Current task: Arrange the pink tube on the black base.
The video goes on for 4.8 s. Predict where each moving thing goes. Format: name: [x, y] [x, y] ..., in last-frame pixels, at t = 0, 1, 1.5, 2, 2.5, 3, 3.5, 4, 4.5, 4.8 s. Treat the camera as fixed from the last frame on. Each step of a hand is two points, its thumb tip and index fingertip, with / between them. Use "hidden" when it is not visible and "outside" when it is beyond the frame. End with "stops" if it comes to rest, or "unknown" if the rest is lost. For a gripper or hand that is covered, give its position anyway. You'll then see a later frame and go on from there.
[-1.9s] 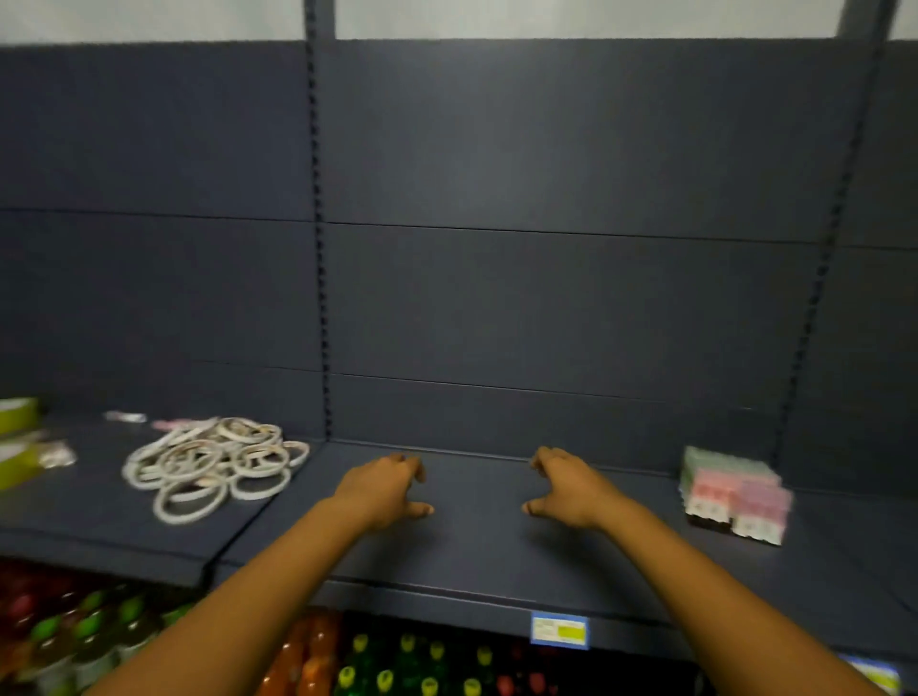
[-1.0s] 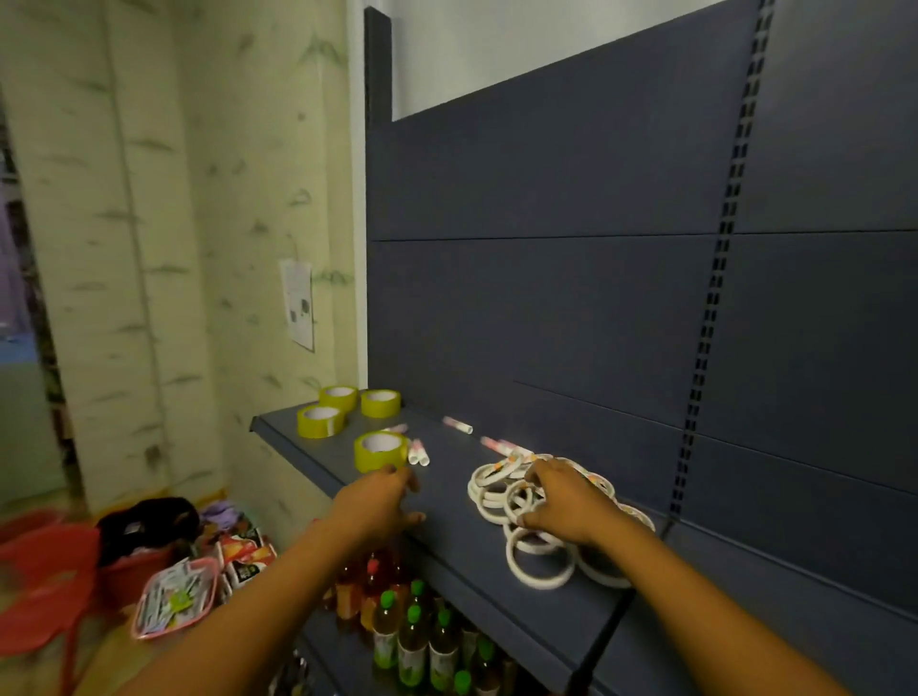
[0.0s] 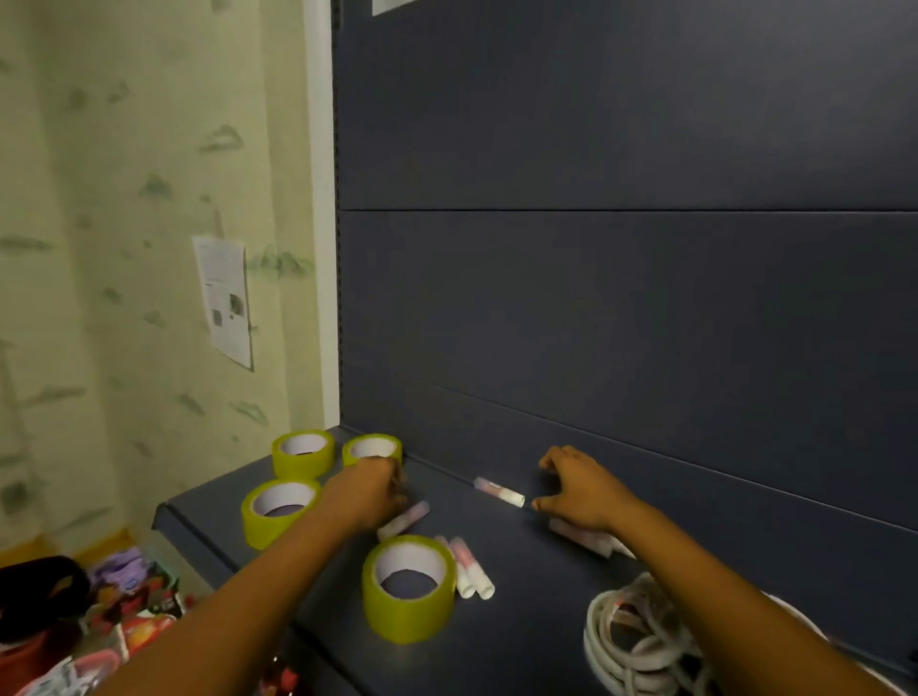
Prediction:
pink tube with white end: [403, 519] [415, 432] [382, 426] [407, 444] [542, 469] outside hidden hidden hidden hidden
pink tube with white end: [499, 492] [499, 492] [488, 488] [481, 472] [609, 474] outside hidden hidden hidden hidden
left hand: [411, 497]/[397, 492] [413, 437]/[409, 420] [381, 430]/[377, 411] [404, 450]/[402, 431] [544, 479]/[539, 447] outside unknown
right hand: [531, 500]/[541, 465] [491, 485]/[507, 461] [487, 497]/[493, 474] [477, 476]/[476, 460] [604, 485]/[615, 444] outside unknown

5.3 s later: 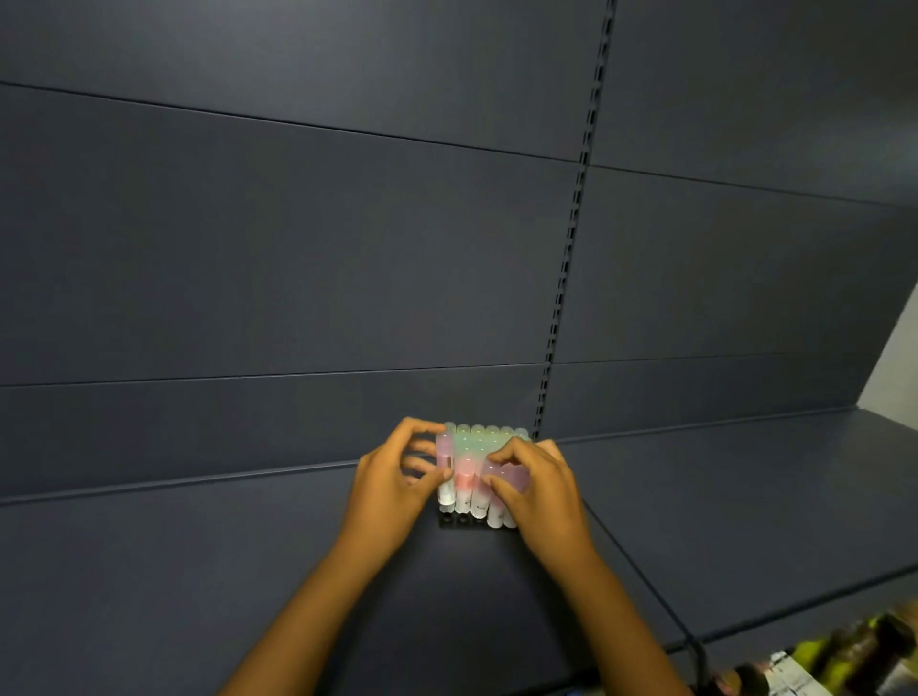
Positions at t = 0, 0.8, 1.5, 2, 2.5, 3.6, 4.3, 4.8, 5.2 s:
pink tube with white end: [446, 469] [458, 482] [468, 498] [466, 501] hidden hidden hidden hidden hidden
left hand: [455, 470]/[449, 434] [464, 476]/[460, 451] [465, 491]/[469, 474] [462, 497]/[466, 458] [113, 596]/[120, 537] unknown
right hand: [486, 477]/[494, 468] [504, 473]/[504, 442] [569, 500]/[570, 448] [553, 491]/[556, 449] [268, 555]/[295, 484] outside outside outside outside

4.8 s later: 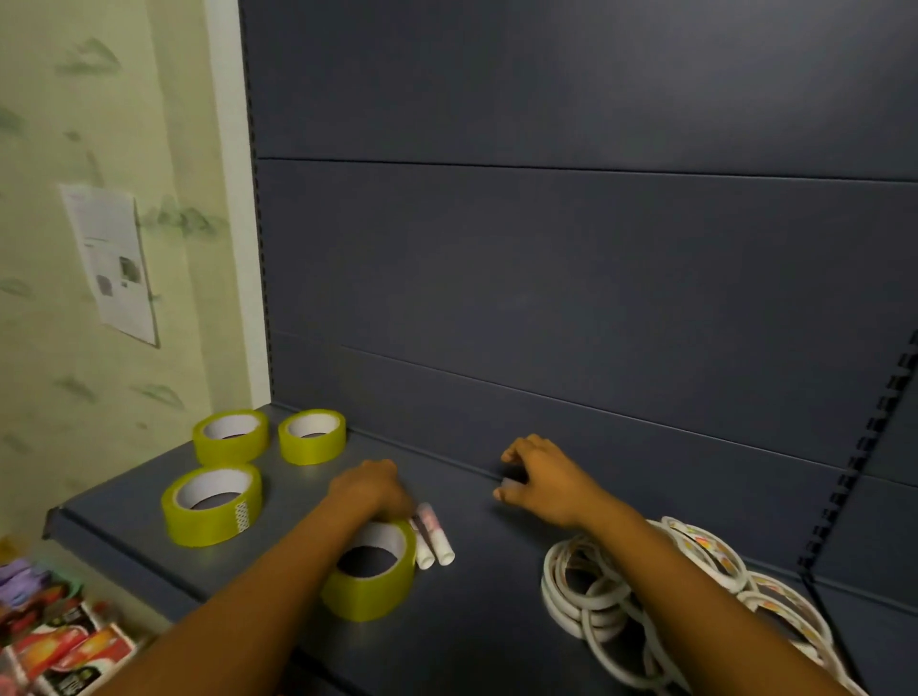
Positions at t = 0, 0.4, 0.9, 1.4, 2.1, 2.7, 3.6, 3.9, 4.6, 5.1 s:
pink tube with white end: [419, 542] [421, 492] [399, 444] [409, 443] [777, 539] outside hidden hidden hidden outside
pink tube with white end: [436, 534] [436, 534] [436, 534] [485, 508] outside hidden hidden hidden hidden hidden
left hand: [416, 507]/[392, 492] [426, 463]/[422, 461] [402, 431]/[404, 410] [413, 439]/[412, 407] [760, 508]/[749, 466] outside unknown
right hand: [496, 483]/[503, 453] [501, 480]/[513, 454] [469, 509]/[484, 491] [477, 497]/[489, 490] [876, 552]/[891, 525] unknown

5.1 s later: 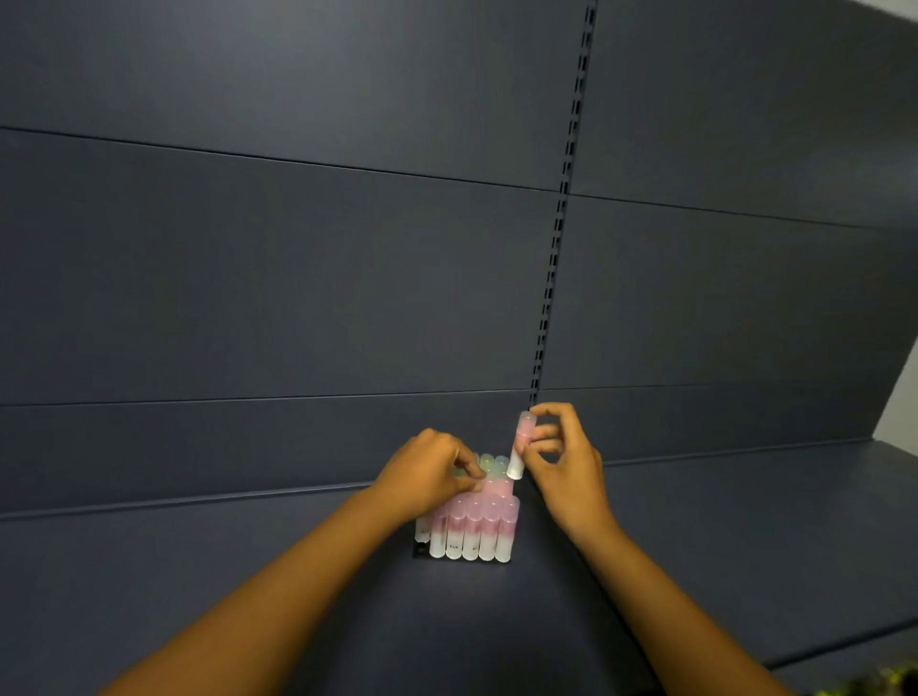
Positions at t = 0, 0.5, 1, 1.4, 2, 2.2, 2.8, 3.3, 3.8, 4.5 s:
pink tube with white end: [521, 445] [525, 452] [506, 471] [498, 493] [493, 500] hidden hidden hidden hidden hidden
left hand: [481, 484]/[482, 472] [477, 484]/[483, 482] [464, 461]/[443, 413] [462, 465]/[439, 422] [447, 481]/[422, 441] [415, 494]/[390, 452] outside unknown
right hand: [526, 448]/[531, 417] [531, 452]/[535, 423] [507, 466]/[514, 450] [499, 489]/[503, 479] [504, 486]/[499, 492] [491, 480]/[493, 459] outside outside outside outside

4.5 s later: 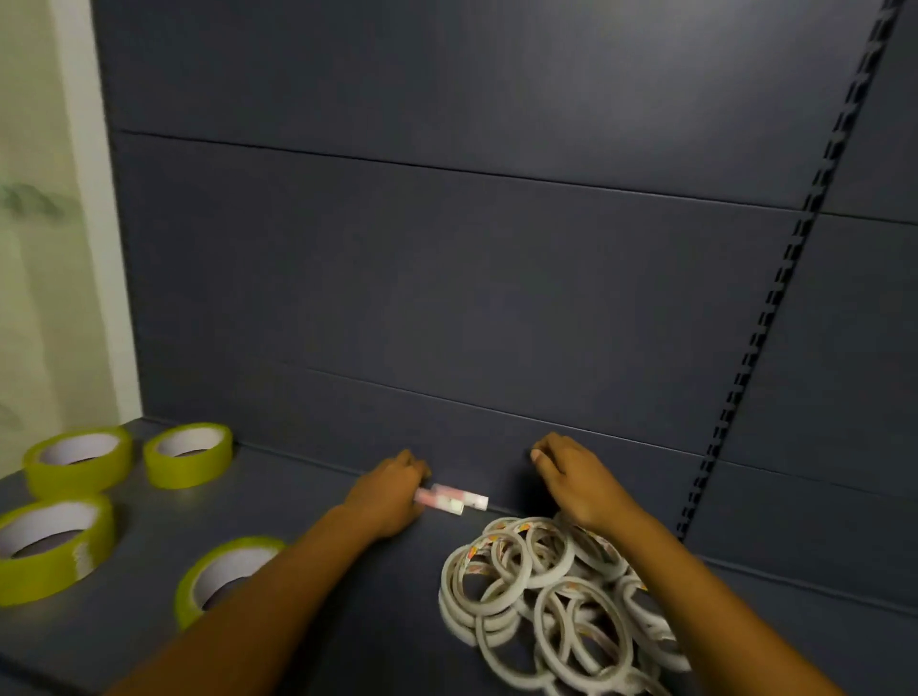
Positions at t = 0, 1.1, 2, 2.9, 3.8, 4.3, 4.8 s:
pink tube with white end: [438, 501] [397, 478] [336, 473] [448, 542] outside outside outside
pink tube with white end: [460, 497] [460, 497] [436, 497] [556, 520] outside outside outside
left hand: [419, 498]/[427, 470] [390, 473]/[393, 452] [341, 464]/[343, 444] [456, 529]/[465, 503] outside outside outside
right hand: [534, 450]/[539, 465] [464, 444]/[470, 446] [437, 495]/[434, 486] [550, 493]/[559, 477] outside unknown

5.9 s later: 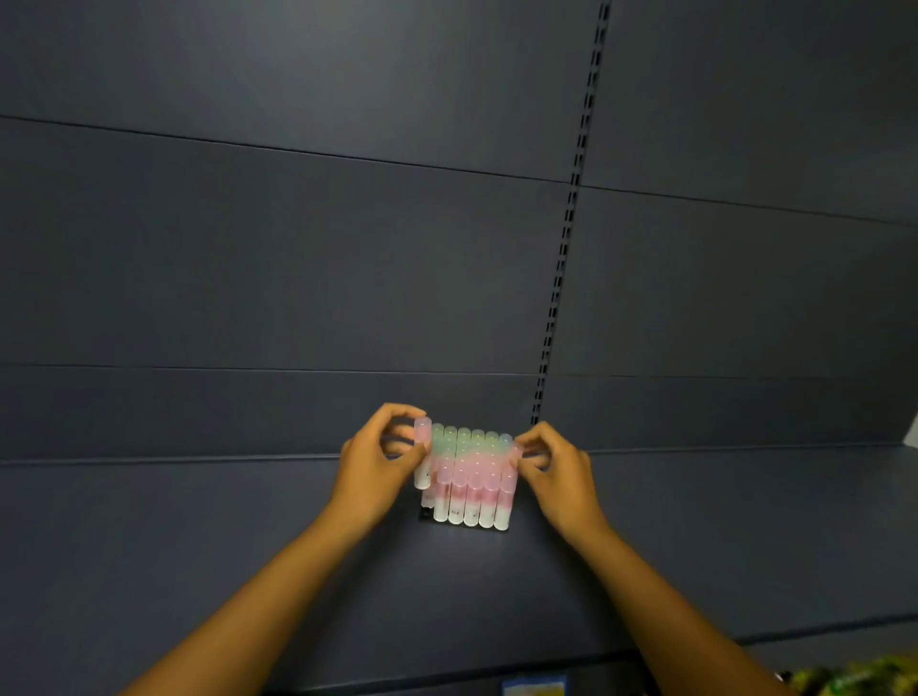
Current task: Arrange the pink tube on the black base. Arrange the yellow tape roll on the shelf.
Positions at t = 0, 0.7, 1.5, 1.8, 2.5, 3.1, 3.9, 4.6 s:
pink tube with white end: [423, 453] [422, 464] [424, 487] [425, 490] hidden hidden hidden hidden
left hand: [426, 443]/[423, 422] [421, 456]/[422, 434] [425, 485]/[429, 459] [426, 487]/[423, 470] [338, 498]/[333, 472] outside unknown
right hand: [519, 460]/[520, 452] [515, 460]/[512, 464] [551, 483]/[555, 443] [544, 495]/[552, 455] [456, 472]/[462, 429] outside outside outside

